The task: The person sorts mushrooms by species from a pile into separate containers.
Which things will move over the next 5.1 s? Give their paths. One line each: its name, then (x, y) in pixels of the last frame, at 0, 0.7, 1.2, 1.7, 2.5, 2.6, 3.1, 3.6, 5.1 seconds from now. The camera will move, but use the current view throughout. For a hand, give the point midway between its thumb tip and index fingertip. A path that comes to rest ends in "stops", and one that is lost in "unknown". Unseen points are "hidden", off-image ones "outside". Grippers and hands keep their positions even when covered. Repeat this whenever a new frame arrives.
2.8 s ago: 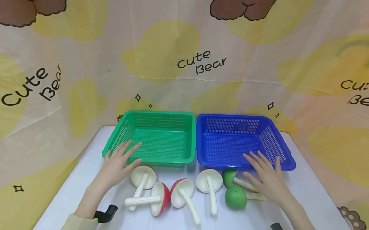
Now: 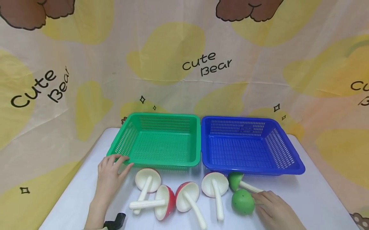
green-capped toy mushroom: (245, 202) (245, 202) (248, 200) (250, 196) (238, 178) (235, 175) (219, 164) (206, 155) (167, 146)
right hand: (252, 202) (251, 200) (254, 201) (260, 198) (249, 182) (247, 179) (229, 168) (214, 159) (175, 149)

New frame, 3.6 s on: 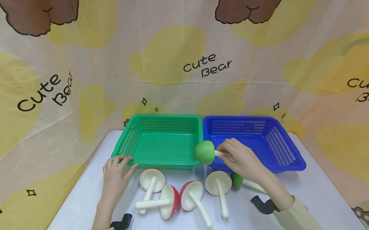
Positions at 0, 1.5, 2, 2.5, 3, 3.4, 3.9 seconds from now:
green-capped toy mushroom: (209, 153) (170, 146) (166, 149) (166, 153) (167, 155) (170, 156) (170, 156)
right hand: (217, 156) (178, 148) (173, 151) (174, 155) (175, 156) (177, 152) (184, 155)

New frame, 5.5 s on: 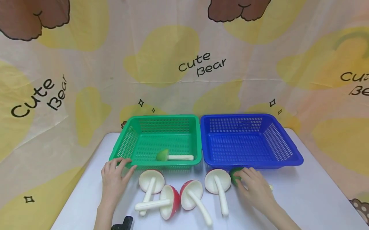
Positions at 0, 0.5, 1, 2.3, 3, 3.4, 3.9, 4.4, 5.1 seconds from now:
green-capped toy mushroom: (236, 177) (236, 177) (242, 177) (243, 182) (221, 170) (204, 161) (187, 149) (174, 140) (167, 140)
right hand: (234, 179) (248, 183) (249, 181) (252, 185) (233, 174) (216, 165) (197, 153) (182, 144) (173, 142)

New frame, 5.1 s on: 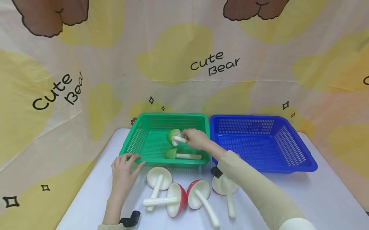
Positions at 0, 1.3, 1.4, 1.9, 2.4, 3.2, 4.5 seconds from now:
left hand: (140, 162) (141, 161) (141, 161) (140, 161) (141, 161) (143, 161) (211, 179)
right hand: (182, 140) (186, 147) (185, 146) (187, 141) (191, 140) (213, 140) (257, 157)

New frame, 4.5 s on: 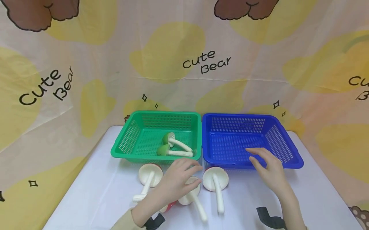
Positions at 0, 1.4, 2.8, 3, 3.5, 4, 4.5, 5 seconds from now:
red-capped toy mushroom: (217, 185) (217, 185) (219, 181) (220, 181) (225, 182) (231, 180) (231, 167) (230, 147)
left hand: (200, 176) (220, 202) (225, 201) (225, 201) (230, 202) (237, 201) (236, 187) (233, 164)
right hand: (246, 154) (269, 163) stops

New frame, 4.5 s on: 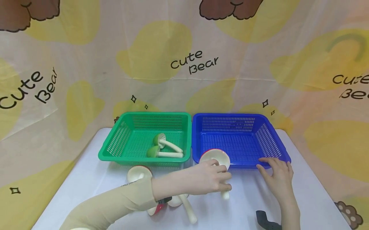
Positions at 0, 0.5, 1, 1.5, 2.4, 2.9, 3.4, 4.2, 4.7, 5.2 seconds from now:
red-capped toy mushroom: (217, 167) (217, 147) (217, 136) (215, 139) (212, 143) stops
left hand: (224, 187) (221, 164) (222, 149) (218, 152) (218, 155) (217, 156) (214, 167) (199, 186) (189, 192) (185, 197)

